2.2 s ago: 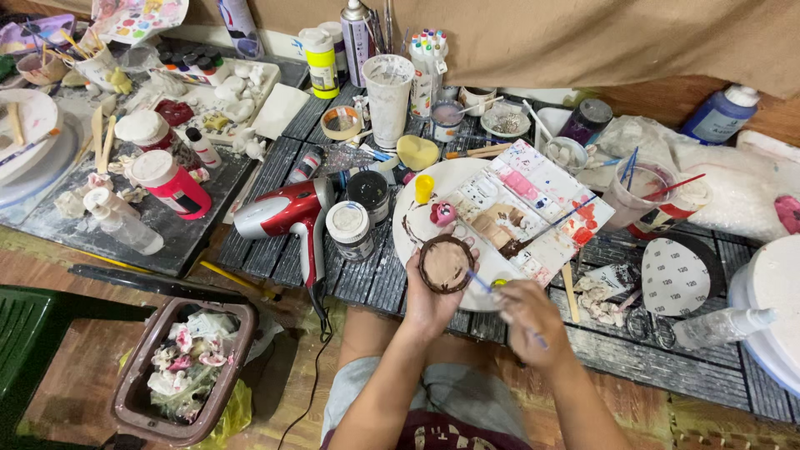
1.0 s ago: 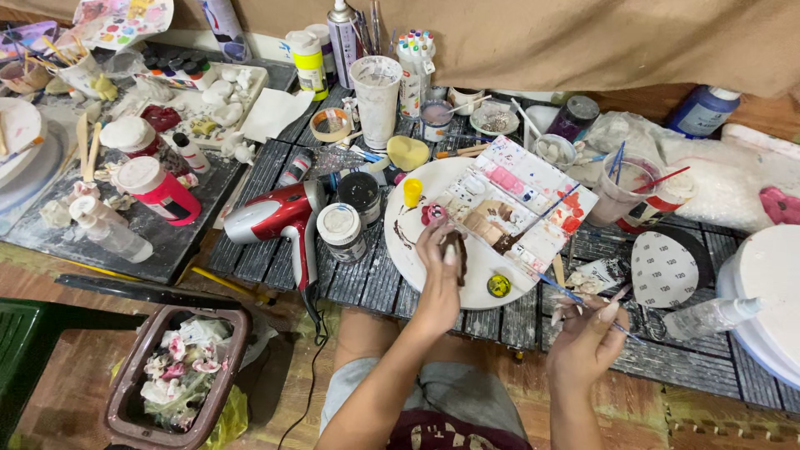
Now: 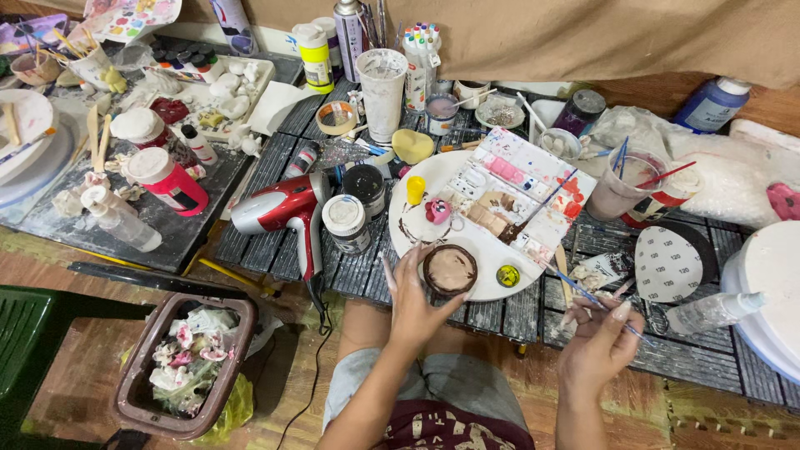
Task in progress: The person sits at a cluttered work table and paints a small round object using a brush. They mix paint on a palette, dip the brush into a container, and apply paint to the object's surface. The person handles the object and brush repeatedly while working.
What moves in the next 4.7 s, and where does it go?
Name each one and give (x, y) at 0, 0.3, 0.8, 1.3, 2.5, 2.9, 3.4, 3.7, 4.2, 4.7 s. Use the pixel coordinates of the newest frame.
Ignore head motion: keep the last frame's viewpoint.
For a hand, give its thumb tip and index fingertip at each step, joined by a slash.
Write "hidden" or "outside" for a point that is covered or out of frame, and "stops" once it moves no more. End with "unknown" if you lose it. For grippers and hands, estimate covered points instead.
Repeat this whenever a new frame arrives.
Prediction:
thin blue paintbrush: (598, 301) (591, 300) (601, 288) (604, 287) (588, 252) (603, 230) (614, 229) (608, 244) (616, 239) (635, 242)
large white paint jar: (369, 202) (369, 202) (369, 202) (369, 202) (368, 198) (357, 135) (515, 270) (499, 289) (521, 286) (542, 267)
black jar lid: (362, 181) (362, 181) (362, 181) (362, 181) (364, 179) (344, 119) (560, 261) (546, 289) (569, 269) (593, 276)
left hand: (465, 297)/(416, 242) (473, 294)/(424, 243) (380, 239)/(324, 221) (376, 242)/(335, 221) (352, 209)/(360, 165) (359, 156)/(334, 92) (530, 307)/(497, 237) (459, 301)/(461, 249) (507, 320)/(473, 260) (515, 258)/(502, 213)
right hand: (624, 312)/(610, 307) (611, 308)/(598, 301) (621, 300)/(612, 302) (626, 300)/(616, 299) (610, 270)/(598, 263) (621, 245)/(599, 257) (533, 257)/(581, 261) (531, 285)/(560, 292) (566, 278)/(579, 261) (557, 311)/(593, 259)

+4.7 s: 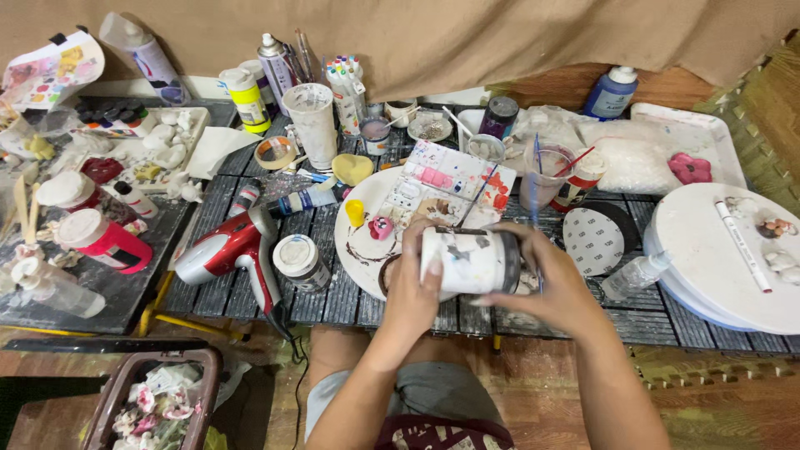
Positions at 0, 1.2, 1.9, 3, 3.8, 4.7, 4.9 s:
thin blue paintbrush: (535, 225) (613, 281) (478, 315) (526, 273) (457, 214) (456, 195) (461, 187)
large white paint jar: (460, 261) (398, 286) (395, 286) (373, 282) (343, 291) (338, 298) (338, 299)
black jar lid: (509, 261) (491, 259) stops
left hand: (436, 257)/(420, 219) (346, 277)/(383, 246) (336, 281)/(383, 248) (312, 291)/(357, 242) (309, 293)/(331, 265) (305, 303)/(326, 269) (307, 304)/(327, 271)
right hand: (485, 299)/(504, 246) (583, 307)/(576, 304) (473, 321)/(484, 316) (582, 256)/(549, 272) (468, 199)/(460, 211) (463, 191)/(468, 187) (473, 184)/(474, 182)

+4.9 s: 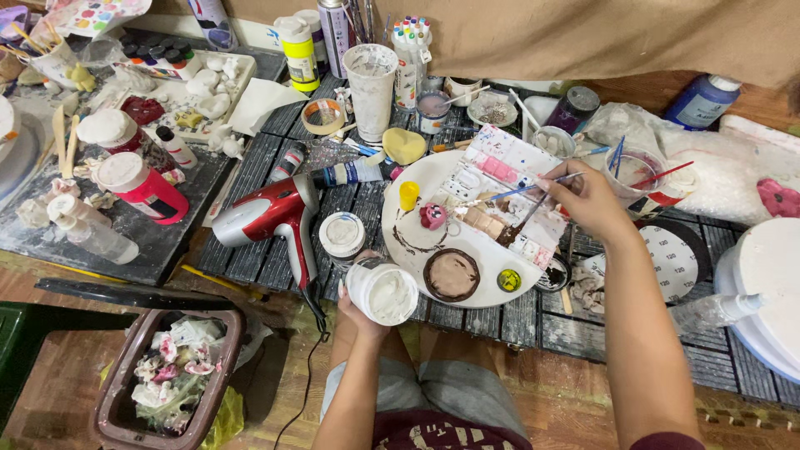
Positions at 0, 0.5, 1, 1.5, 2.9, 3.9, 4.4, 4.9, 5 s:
thin blue paintbrush: (530, 188) (536, 221) (533, 233) (525, 219) (541, 182) (514, 169) (515, 176) (532, 171) (525, 180)
large white paint jar: (380, 289) (384, 291) (384, 293) (385, 292) (385, 290) (391, 213) stops
left hand: (347, 289)/(370, 255) (348, 290)/(375, 256) (349, 294)/(375, 258) (350, 291)/(376, 258) (349, 289)/(373, 260) (356, 226)/(374, 204) stops
right hand: (545, 187)/(546, 184) (545, 216)/(547, 218) (532, 236)/(534, 231) (533, 223)/(535, 220) (544, 174)/(545, 184) (522, 149)/(525, 154) (525, 159)/(531, 161) (539, 156)/(542, 159) (534, 165)/(536, 165)

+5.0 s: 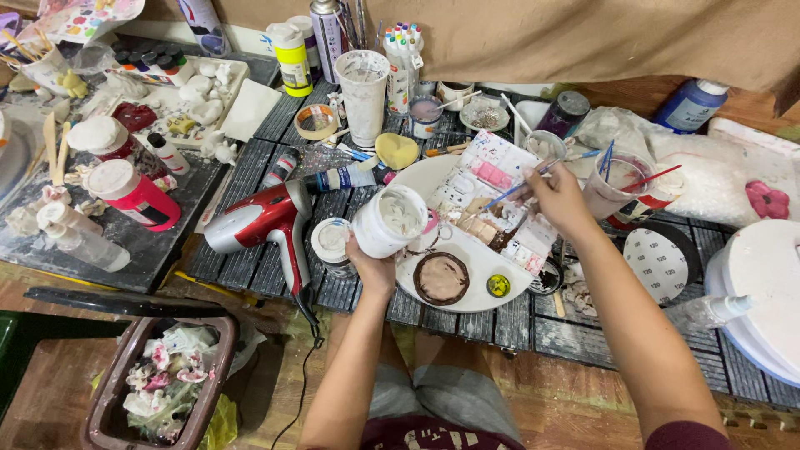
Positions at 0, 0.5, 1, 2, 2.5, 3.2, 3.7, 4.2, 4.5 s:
thin blue paintbrush: (520, 186) (518, 195) (516, 185) (539, 187) (515, 217) (505, 238) (504, 227) (518, 203) (515, 214)
right hand: (528, 171)/(531, 171) (530, 188)/(533, 184) (527, 174)/(534, 173) (554, 172)/(564, 181) (516, 213)/(526, 212) (508, 235)/(510, 232) (512, 223)/(524, 222) (540, 192)/(543, 200) (528, 210)/(533, 210)

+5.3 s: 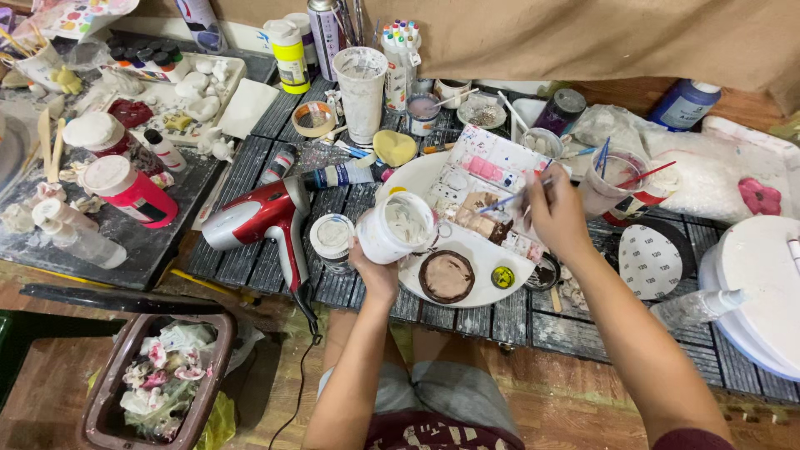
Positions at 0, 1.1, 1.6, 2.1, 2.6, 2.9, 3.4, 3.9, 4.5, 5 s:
thin blue paintbrush: (512, 196) (531, 239) (524, 265) (503, 256) stops
large white paint jar: (395, 226) (389, 245) (391, 257) (388, 266) (388, 272) (400, 289) (444, 306) (459, 294) (441, 265) (393, 210)
black jar lid: (542, 273) (542, 273) (542, 273) (542, 273) (554, 280) (612, 313) (493, 311) (507, 305) (490, 270) (434, 205)
left hand: (354, 236)/(374, 212) (362, 248)/(371, 224) (354, 267)/(371, 238) (351, 278)/(370, 249) (355, 278)/(370, 252) (361, 290)/(385, 256) (407, 320)/(415, 268) (424, 270)/(447, 269) (406, 239)/(432, 240) (352, 197)/(369, 177)
right hand: (529, 182)/(538, 187) (552, 257)/(549, 241) (508, 302)/(532, 273) (588, 309)/(623, 311) (532, 297)/(584, 268) (586, 335)/(675, 300) (485, 347)/(504, 277) (492, 317)/(483, 268) (479, 310)/(481, 227) (429, 231)/(438, 163)

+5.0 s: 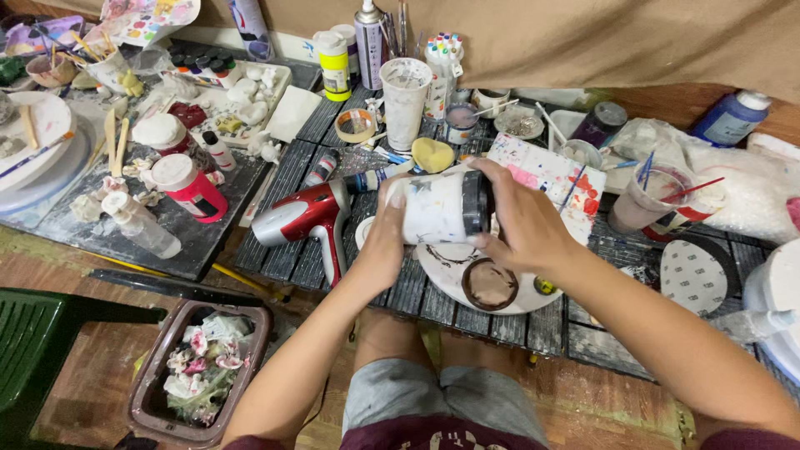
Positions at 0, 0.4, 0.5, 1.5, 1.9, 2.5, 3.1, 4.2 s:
thin blue paintbrush: (539, 258) (539, 258) (539, 258) (539, 258) (546, 256) (628, 280) (606, 294) (633, 287)
large white paint jar: (435, 209) (388, 180) (391, 162) (392, 206) stops
black jar lid: (476, 205) (423, 165) (417, 139) (388, 185) stops
left hand: (399, 194)/(414, 177) (371, 181)/(349, 154) (367, 184)/(319, 149) (443, 250)/(424, 217) (445, 276)/(434, 247) (450, 295)/(442, 266) (523, 303)/(508, 258) (563, 286)/(573, 243)
right hand: (474, 228)/(483, 165) (414, 156)/(425, 142) (405, 156)/(419, 122) (596, 246)/(599, 228) (586, 290)/(591, 272) (686, 301)/(682, 304) (632, 303)/(631, 298) (634, 284)/(624, 285)

